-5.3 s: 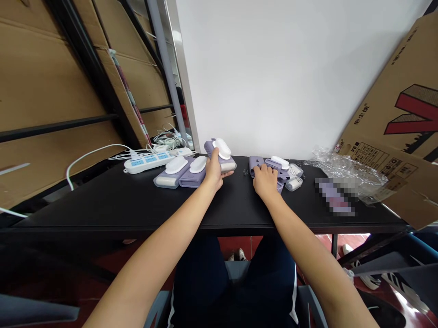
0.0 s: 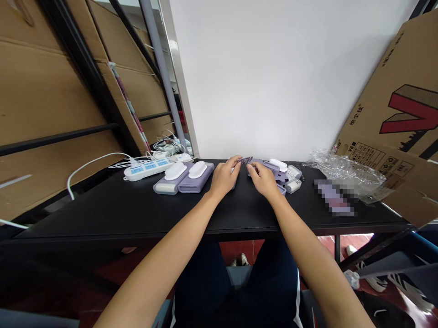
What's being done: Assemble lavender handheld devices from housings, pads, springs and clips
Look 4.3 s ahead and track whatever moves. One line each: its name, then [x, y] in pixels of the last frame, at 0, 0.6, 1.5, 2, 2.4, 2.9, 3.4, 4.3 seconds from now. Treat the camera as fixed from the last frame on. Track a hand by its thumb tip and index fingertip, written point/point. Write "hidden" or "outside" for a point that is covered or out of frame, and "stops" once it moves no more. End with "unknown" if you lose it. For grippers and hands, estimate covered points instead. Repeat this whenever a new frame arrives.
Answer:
metal coil spring: [246, 160] [247, 162] [247, 163] [251, 179] [252, 176] [248, 167] [246, 166] [241, 153]
right hand: [248, 166]/[246, 169] [248, 166]/[247, 171] [249, 165]/[248, 173] [245, 169]/[247, 177] [256, 161]/[254, 165] [250, 164]/[248, 169] [250, 165]/[250, 166] [243, 176]/[243, 167]

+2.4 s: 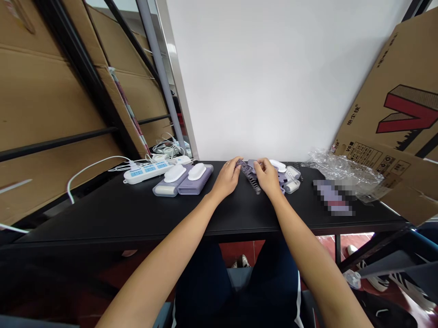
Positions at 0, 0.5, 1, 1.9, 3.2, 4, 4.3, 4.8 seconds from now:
metal coil spring: [250, 177] [247, 168] [245, 167] [240, 154] [240, 174] [240, 173] [240, 173] hidden
lavender end cap: hidden hidden hidden hidden [255, 161] [253, 161] [251, 162] [264, 157]
left hand: [240, 166]/[244, 159] [241, 163]/[242, 157] [243, 165]/[240, 154] [243, 165]/[244, 166] [248, 172]/[247, 173] [247, 172]/[247, 172] [247, 172]/[247, 172] [229, 157]/[237, 160]
right hand: [254, 162]/[252, 166] [248, 166]/[247, 170] [249, 166]/[249, 167] [242, 177]/[242, 168] [261, 156]/[261, 159] [256, 160]/[256, 156] [253, 162]/[252, 159] [262, 156]/[267, 153]

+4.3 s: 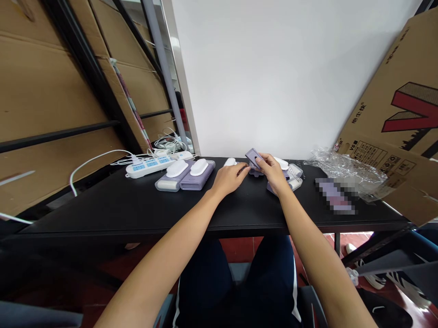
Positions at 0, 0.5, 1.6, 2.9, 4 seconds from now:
lavender device with white oval clip: [231, 167] [233, 174] [241, 165] [246, 168] [247, 167]
metal coil spring: [242, 169] hidden [265, 154] hidden hidden
lavender end cap: [254, 159] [266, 154] [285, 153] [260, 156] [260, 157]
left hand: [249, 169]/[249, 169] [231, 153]/[239, 156] [244, 175]/[236, 147] [248, 178]/[246, 153] [249, 178]/[247, 154]
right hand: [255, 158]/[255, 156] [265, 153]/[269, 150] [289, 152]/[283, 154] [262, 155]/[264, 151] [256, 162]/[261, 152]

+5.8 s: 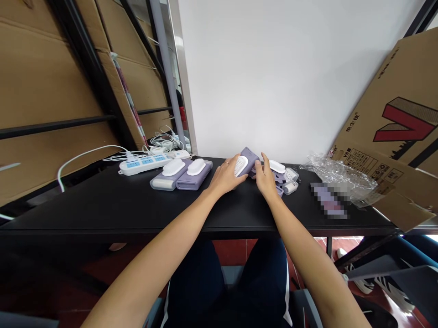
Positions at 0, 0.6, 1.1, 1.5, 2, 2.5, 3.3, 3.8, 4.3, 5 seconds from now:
lavender device with white oval clip: [242, 166] [223, 168] [216, 172] stops
lavender end cap: [250, 157] [229, 163] [228, 163] [227, 163] [225, 164] [225, 164] [225, 164] hidden hidden hidden
lavender perforated housing: [256, 171] [256, 171] [254, 167] [251, 172] [251, 175] [249, 176] [251, 177] [241, 154] [233, 154] [233, 159]
white oval clip: [277, 167] [277, 167] [277, 167] [277, 167] [273, 165] [270, 163] [257, 171] stops
left hand: [245, 175]/[239, 154] [229, 171]/[220, 155] [229, 167]/[230, 160] [233, 166]/[235, 164] [252, 182]/[253, 179] [248, 185]/[250, 173] [250, 186]/[249, 169] [235, 155]/[237, 153] [220, 152]/[238, 155] [225, 152]/[240, 160]
right hand: [258, 161]/[261, 152] [268, 158]/[266, 154] [250, 178]/[249, 169] [244, 175]/[239, 172] [274, 169]/[276, 162] [271, 163]/[273, 162] [275, 169]/[275, 168] [268, 165]/[267, 164] [266, 159]/[263, 159] [293, 167]/[290, 167]

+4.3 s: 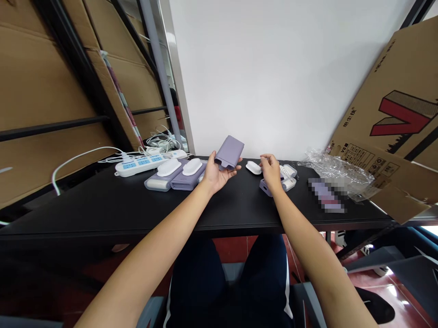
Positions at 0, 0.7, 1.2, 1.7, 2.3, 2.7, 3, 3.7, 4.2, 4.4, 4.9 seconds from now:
lavender perforated housing: [229, 152] [229, 158] [229, 158] [229, 159] [232, 161] [234, 161] [243, 165] stops
white pad insert: [289, 183] [289, 183] [287, 183] [287, 182] [291, 160] [284, 147] [277, 154] [266, 157] [265, 156] [260, 156] [257, 156]
left hand: [216, 151]/[235, 153] [221, 151]/[236, 158] [227, 149]/[233, 156] [229, 153]/[233, 155] [231, 154]/[236, 157] [238, 158]/[236, 156] [245, 171]/[242, 159] [245, 170]/[242, 158] stops
right hand: [263, 157]/[260, 157] [290, 164]/[287, 164] [283, 184]/[291, 166] [290, 181]/[295, 173] [287, 164]/[300, 156] [283, 146]/[291, 142] [283, 147]/[279, 148] [261, 153]/[263, 152] [259, 154]/[261, 151] [255, 158]/[255, 151] [255, 158]/[251, 156]

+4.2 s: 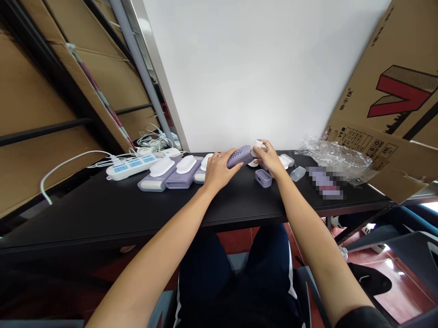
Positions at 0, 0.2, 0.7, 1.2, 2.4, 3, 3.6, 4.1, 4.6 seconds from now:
lavender perforated housing: [240, 157] [239, 156] [239, 155] [239, 155] [239, 156] [231, 149] [231, 149] [234, 153] [242, 161]
white pad insert: [259, 147] [254, 146] [250, 147] [251, 147] [250, 150] [240, 141] [242, 140] [246, 144] [255, 154]
clear plastic cover: [298, 173] [298, 173] [298, 173] [298, 173] [298, 173] [298, 173] [294, 171] [268, 143] hidden
left hand: [241, 164]/[237, 150] [241, 163]/[237, 150] [240, 161]/[235, 149] [240, 162]/[236, 148] [239, 162]/[237, 149] [231, 156]/[225, 144] [233, 154]/[227, 143] [236, 157]/[230, 146] [243, 164]/[239, 153]
right hand: [254, 145]/[256, 142] [250, 149]/[249, 142] [250, 149]/[245, 147] [250, 148]/[244, 146] [249, 150]/[245, 140] [283, 134]/[268, 135] [290, 172]/[297, 163] [274, 131]/[270, 141] unknown

